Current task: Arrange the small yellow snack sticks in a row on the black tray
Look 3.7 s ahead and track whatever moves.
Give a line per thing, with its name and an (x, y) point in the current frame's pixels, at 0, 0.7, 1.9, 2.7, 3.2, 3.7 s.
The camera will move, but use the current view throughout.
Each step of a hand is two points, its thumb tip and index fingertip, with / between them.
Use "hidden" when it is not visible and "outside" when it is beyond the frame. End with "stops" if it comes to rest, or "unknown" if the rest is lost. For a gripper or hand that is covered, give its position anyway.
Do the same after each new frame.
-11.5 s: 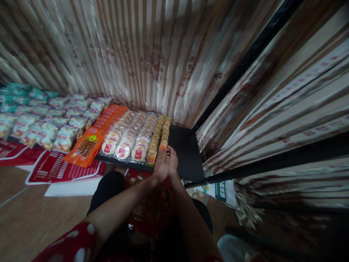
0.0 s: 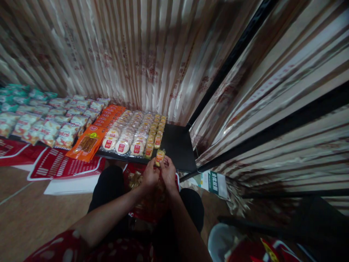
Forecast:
small yellow snack stick: (160, 157) (159, 153) (157, 147) stops
left hand: (156, 169)/(156, 158) (158, 167)/(160, 157) (160, 158)/(160, 150) (162, 158)/(161, 151) (153, 164)/(156, 154) (150, 166)/(155, 154)
right hand: (161, 161)/(162, 156) (161, 156)/(161, 152) (159, 149)/(159, 145) (160, 152)/(160, 147) stops

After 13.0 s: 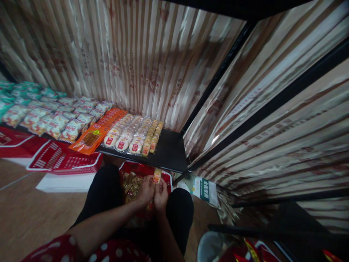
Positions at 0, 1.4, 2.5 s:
small yellow snack stick: (157, 177) (168, 153) (168, 141)
left hand: (153, 182)/(155, 179) (163, 158)/(164, 154) (167, 146)/(168, 145)
right hand: (158, 183)/(159, 179) (168, 158)/(169, 155) (168, 146)/(169, 144)

